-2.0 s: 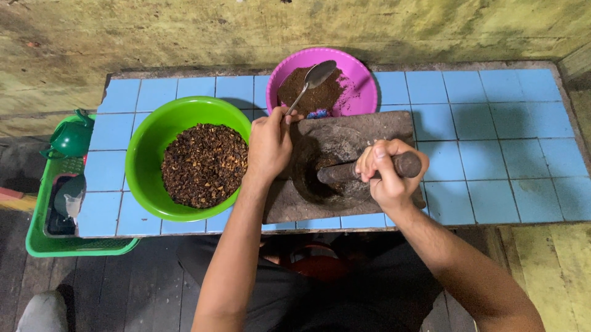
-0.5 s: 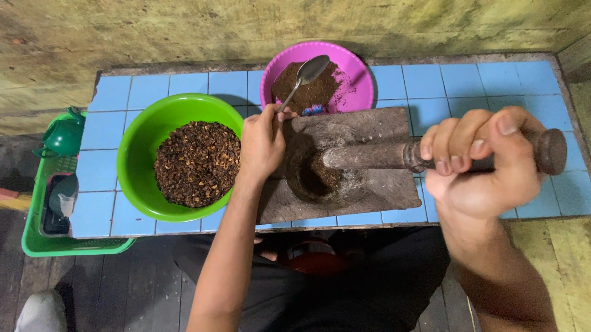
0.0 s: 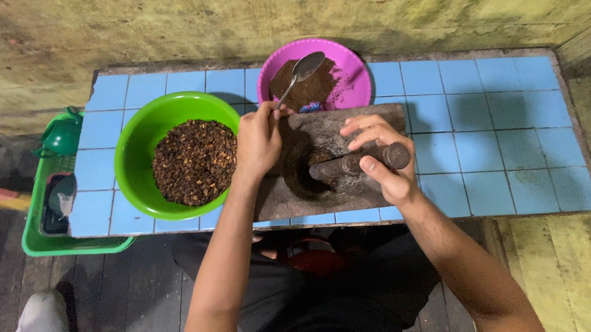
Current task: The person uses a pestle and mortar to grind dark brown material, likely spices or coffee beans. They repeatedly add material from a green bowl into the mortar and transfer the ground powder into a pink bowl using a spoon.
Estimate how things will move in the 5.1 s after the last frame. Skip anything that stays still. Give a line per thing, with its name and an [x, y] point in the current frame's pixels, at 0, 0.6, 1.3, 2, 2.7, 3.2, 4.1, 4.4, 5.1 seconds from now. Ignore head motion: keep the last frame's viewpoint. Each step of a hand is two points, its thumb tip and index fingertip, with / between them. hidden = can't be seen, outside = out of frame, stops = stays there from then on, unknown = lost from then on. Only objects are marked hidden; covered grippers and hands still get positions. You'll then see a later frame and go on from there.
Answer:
dark wooden pestle: [353, 164] [392, 158] [347, 168] [334, 156] [383, 140] [353, 161] [348, 170] [362, 174] [331, 160]
right hand: [362, 160]/[352, 152] [432, 132]/[431, 139] [350, 144]/[356, 169] [318, 127]/[329, 146] [421, 90]/[422, 125] [357, 127]/[357, 153] [348, 146]/[355, 171] [380, 148]/[379, 170] [318, 135]/[329, 158]

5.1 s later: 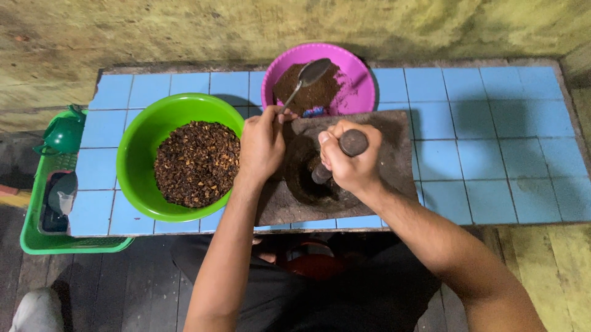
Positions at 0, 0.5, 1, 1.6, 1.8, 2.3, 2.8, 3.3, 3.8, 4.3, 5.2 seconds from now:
dark wooden pestle: [333, 160] [382, 158] [342, 171] [403, 156] [356, 164] [384, 160] [365, 161] [379, 165] [365, 170] [380, 163] [371, 167]
right hand: [321, 135]/[331, 159] [412, 127]/[413, 149] [333, 151]/[345, 176] [466, 132]/[462, 144] [358, 139]/[358, 158] [429, 125]/[426, 148] [379, 143]/[367, 151] [414, 136]/[416, 156] [406, 157]/[407, 174] [410, 135]/[412, 157] [395, 146]/[399, 162]

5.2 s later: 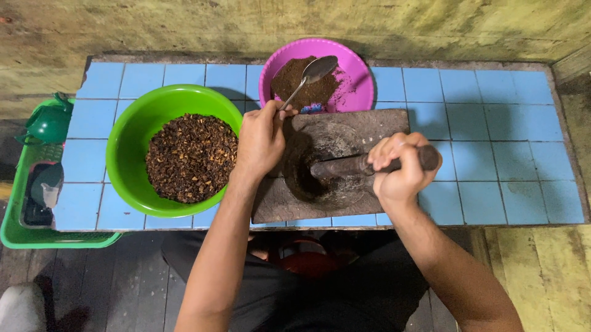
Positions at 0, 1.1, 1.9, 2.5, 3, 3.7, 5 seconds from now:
dark wooden pestle: [368, 164] [375, 166] [354, 168] [404, 173] [373, 162] [350, 171] [370, 180]
right hand: [392, 145]/[395, 161] [412, 137]/[409, 158] [358, 147]/[362, 170] [475, 151]/[468, 182] [401, 134]/[402, 152] [354, 153]/[359, 175] [391, 163]/[387, 182]

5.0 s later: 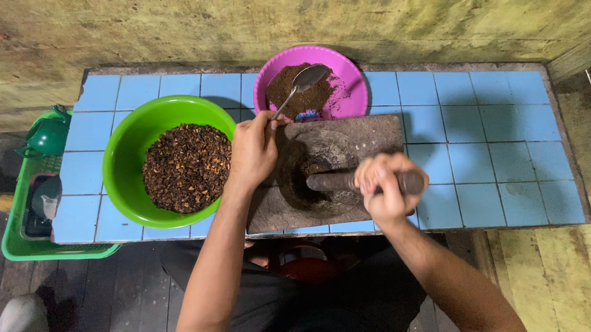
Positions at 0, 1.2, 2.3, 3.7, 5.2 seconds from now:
dark wooden pestle: [357, 182] [364, 178] [380, 174] [344, 170] [386, 174]
right hand: [378, 165]/[375, 184] [390, 153]/[391, 171] [404, 168]/[404, 190] [343, 152]/[352, 172] [409, 161]/[419, 189]

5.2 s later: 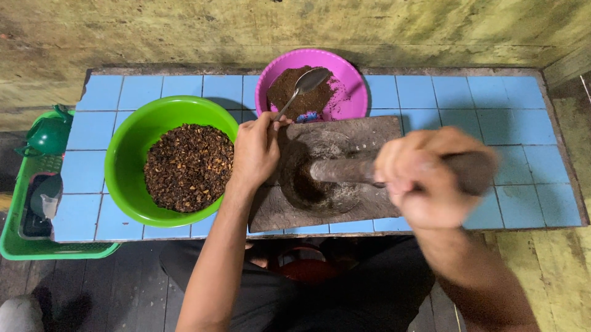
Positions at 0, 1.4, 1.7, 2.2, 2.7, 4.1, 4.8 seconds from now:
dark wooden pestle: [383, 172] [341, 177] [332, 175] [296, 172] [243, 176] [228, 182] [228, 180]
metal spoon: [295, 94] [340, 119] [346, 112] [378, 103] [360, 156] [337, 176] [336, 182]
left hand: [278, 122]/[282, 121] [314, 145]/[321, 149] [328, 195]/[317, 159] [315, 158]/[300, 147] [182, 149]/[200, 171] [173, 171]/[179, 187] [176, 174]/[177, 186]
right hand: [406, 158]/[415, 187] [323, 166]/[319, 130] [318, 161]/[327, 111] [352, 137]/[358, 114] [371, 169]/[361, 151] [356, 195]/[343, 180] [354, 204]/[342, 179]

